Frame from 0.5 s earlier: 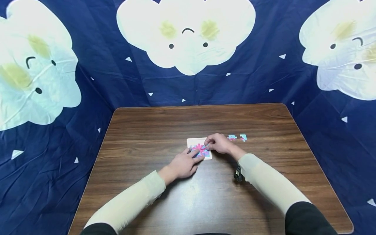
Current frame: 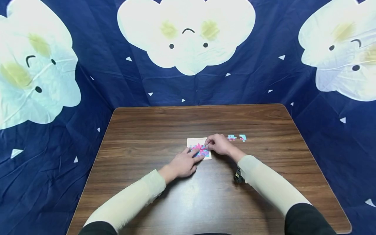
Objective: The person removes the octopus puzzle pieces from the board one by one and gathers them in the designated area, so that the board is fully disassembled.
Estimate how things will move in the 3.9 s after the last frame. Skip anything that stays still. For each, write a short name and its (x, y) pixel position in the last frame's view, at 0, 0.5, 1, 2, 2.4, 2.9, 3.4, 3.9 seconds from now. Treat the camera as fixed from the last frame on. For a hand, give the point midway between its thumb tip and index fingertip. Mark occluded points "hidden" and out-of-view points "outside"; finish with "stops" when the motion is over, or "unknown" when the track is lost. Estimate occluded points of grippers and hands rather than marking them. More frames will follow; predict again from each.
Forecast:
pink and blue edge puzzle piece: (205, 148) (204, 146) (217, 145) (244, 146) (245, 147) (245, 147) (245, 148) hidden
right hand: (201, 147) (202, 144) (215, 143) (243, 145) (245, 145) (244, 145) (244, 145) (228, 140)

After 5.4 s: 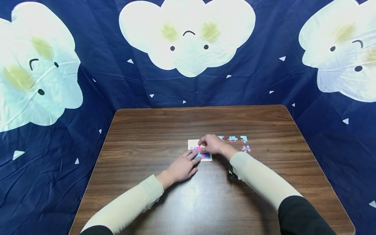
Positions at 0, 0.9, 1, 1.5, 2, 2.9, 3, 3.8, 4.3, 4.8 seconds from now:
bright pink puzzle piece: (200, 149) (200, 149) (200, 149) (200, 147) (207, 146) (232, 146) (234, 146) stops
right hand: (195, 149) (195, 147) (196, 146) (195, 145) (202, 144) (228, 142) (230, 143) (231, 145) (230, 145) (228, 143)

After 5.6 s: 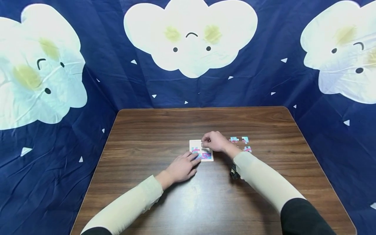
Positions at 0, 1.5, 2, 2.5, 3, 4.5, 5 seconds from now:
blue and pink edge puzzle piece: (196, 149) (196, 150) (195, 150) (196, 149) (197, 148) (224, 148) (224, 148)
right hand: (197, 144) (191, 150) (191, 150) (194, 148) (195, 147) (221, 147) (220, 147)

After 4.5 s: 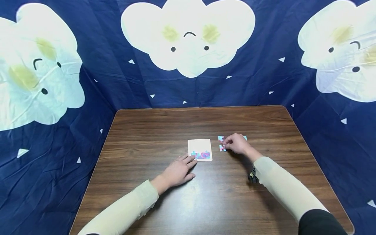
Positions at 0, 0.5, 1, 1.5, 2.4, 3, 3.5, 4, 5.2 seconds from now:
purple corner puzzle piece: (207, 155) (207, 155) (207, 155) (207, 155) (207, 155) (207, 155) (207, 155) (207, 156) (217, 154)
right hand: (219, 146) (219, 147) (217, 146) (208, 149) (202, 153) (202, 154) (201, 154) (202, 153) (213, 150)

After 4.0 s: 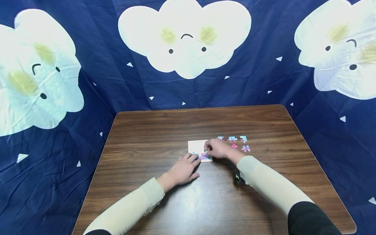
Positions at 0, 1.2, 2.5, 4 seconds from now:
purple corner puzzle piece: (207, 157) (217, 154) (249, 157) (250, 158)
right hand: (202, 154) (212, 151) (246, 154) (245, 154)

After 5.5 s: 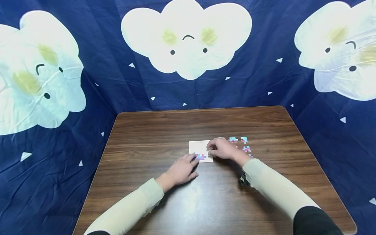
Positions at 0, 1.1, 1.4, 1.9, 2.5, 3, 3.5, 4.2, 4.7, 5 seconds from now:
blue and purple edge puzzle piece: (201, 157) (201, 157) (201, 157) (201, 157) (201, 156) (204, 153) (217, 151) (233, 154) (238, 157) (238, 158)
right hand: (203, 152) (197, 158) (198, 158) (198, 156) (198, 156) (200, 152) (213, 149) (230, 151) (236, 155) (236, 157)

